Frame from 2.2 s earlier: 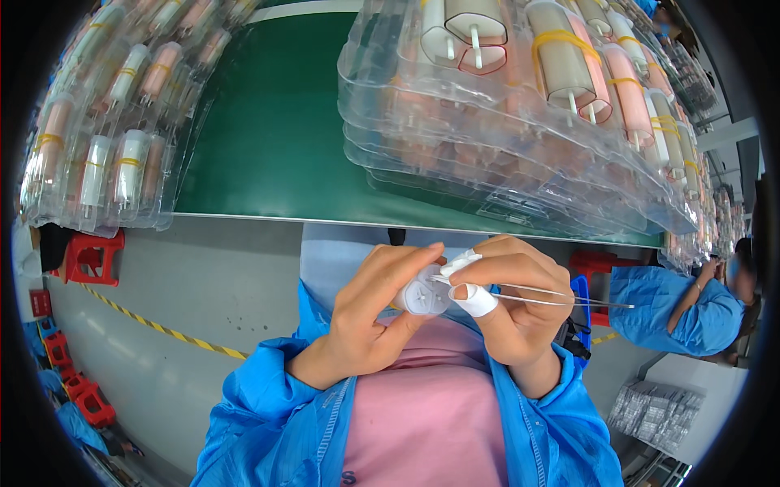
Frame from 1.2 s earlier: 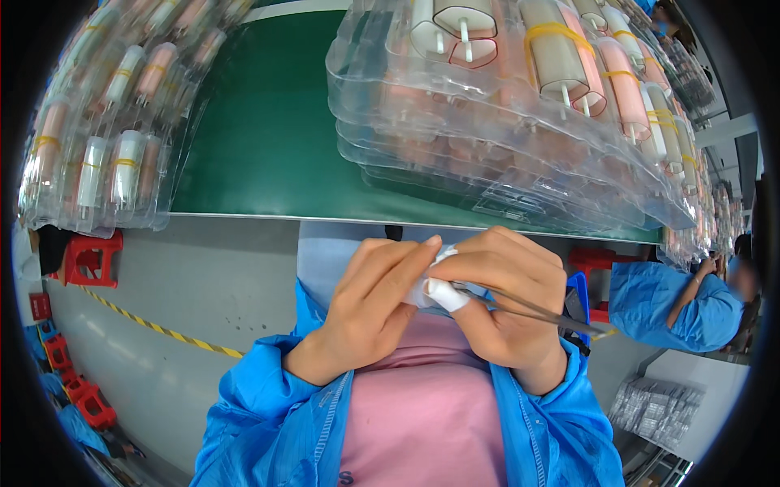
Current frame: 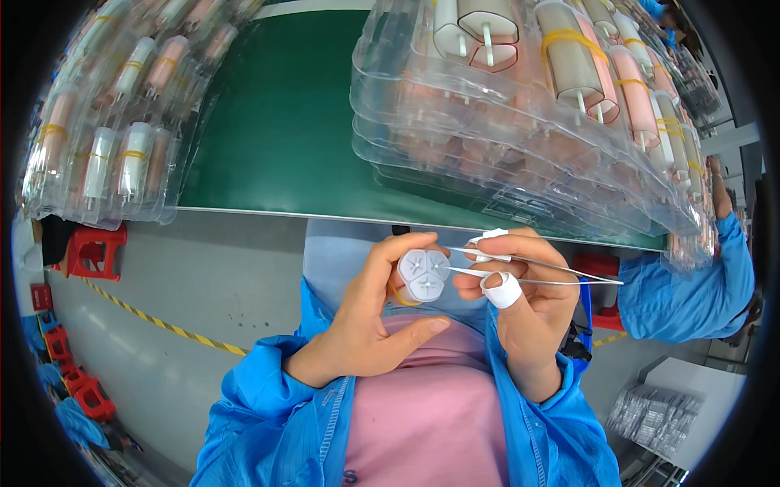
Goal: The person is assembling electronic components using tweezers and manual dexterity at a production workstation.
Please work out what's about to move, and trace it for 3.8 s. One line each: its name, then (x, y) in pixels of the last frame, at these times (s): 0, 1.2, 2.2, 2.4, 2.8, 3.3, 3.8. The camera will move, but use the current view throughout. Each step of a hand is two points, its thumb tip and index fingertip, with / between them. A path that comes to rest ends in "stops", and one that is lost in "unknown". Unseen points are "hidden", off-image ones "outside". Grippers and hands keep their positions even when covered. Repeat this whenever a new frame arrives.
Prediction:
metal tweezers: (531, 272) (658, 236) (649, 226) (653, 235) (717, 293) (687, 311) (678, 319)
rubber-banded tube bundle with white cap: (420, 276) (285, 10) (334, 5) (327, 42) (411, 177) (446, 246) (455, 246)
right hand: (487, 279)/(485, 242) (654, 222)/(641, 212) (631, 206)/(629, 195) (643, 213)/(646, 200) (719, 296)/(707, 254) (596, 326)/(616, 269) (580, 321)/(607, 273)

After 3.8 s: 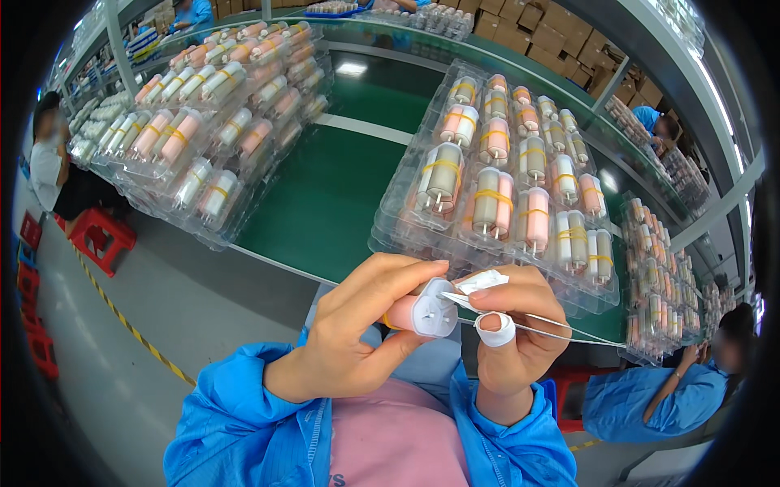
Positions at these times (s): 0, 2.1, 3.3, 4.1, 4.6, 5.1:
metal tweezers: (534, 323) (599, 295) (613, 338) (477, 337) (473, 346) (470, 346)
rubber-banded tube bundle with white cap: (420, 309) (455, 52) (474, 74) (474, 74) hidden hidden
rubber-banded tube bundle with white cap: (496, 84) (496, 84) (471, 24) (390, 315) (400, 331) (398, 330)
left hand: (416, 328)/(443, 265) (476, 59)/(458, 48) (472, 3)/outside (398, 343)/(400, 286) (406, 351)/(417, 299) (402, 346)/(411, 299)
right hand: (466, 318)/(476, 294) (588, 278)/(587, 276) (607, 324)/(612, 316) (442, 331)/(447, 313) (418, 348)/(431, 325) (416, 342)/(426, 323)

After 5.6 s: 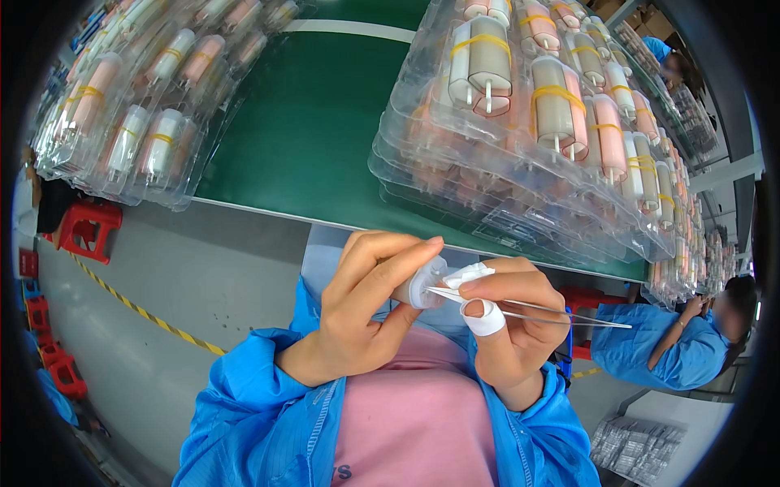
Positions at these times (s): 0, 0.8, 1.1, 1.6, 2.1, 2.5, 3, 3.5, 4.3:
right hand: (455, 303)/(468, 285) (449, 297)/(456, 278) (449, 292)/(452, 274) (451, 299)/(458, 278) (446, 297)/(454, 280) (461, 294)/(475, 276) (458, 292)/(471, 274) stops

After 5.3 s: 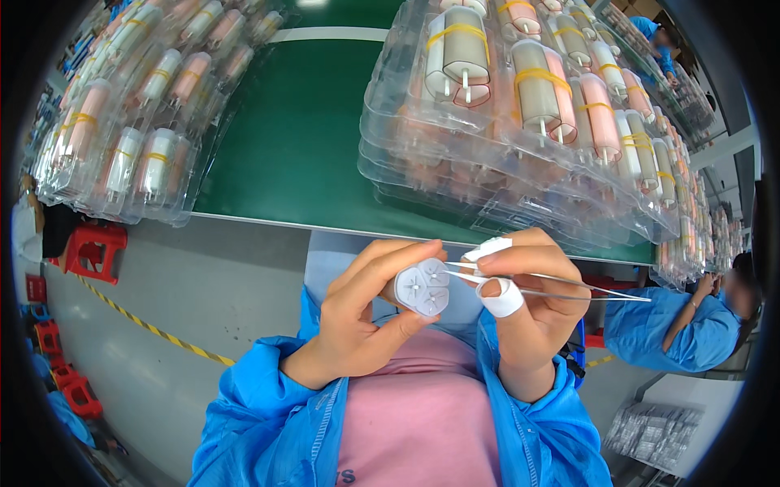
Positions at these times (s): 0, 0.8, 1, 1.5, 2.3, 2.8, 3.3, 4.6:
metal tweezers: (542, 285) (540, 278) (535, 300) (524, 302) (525, 299) (524, 303) (524, 301) (537, 292)
left hand: (432, 312)/(436, 244) (431, 312)/(421, 231) (429, 305)/(426, 242) (425, 301)/(426, 247) (426, 298)/(428, 243) (426, 298)/(428, 245) (425, 297)/(431, 244) (426, 303)/(423, 247)
right hand: (471, 286)/(485, 255) (481, 280)/(490, 254) (466, 298)/(479, 271) (447, 299)/(458, 275) (453, 291)/(461, 270) (452, 294)/(460, 275) (450, 290)/(454, 274) (463, 288)/(476, 267)

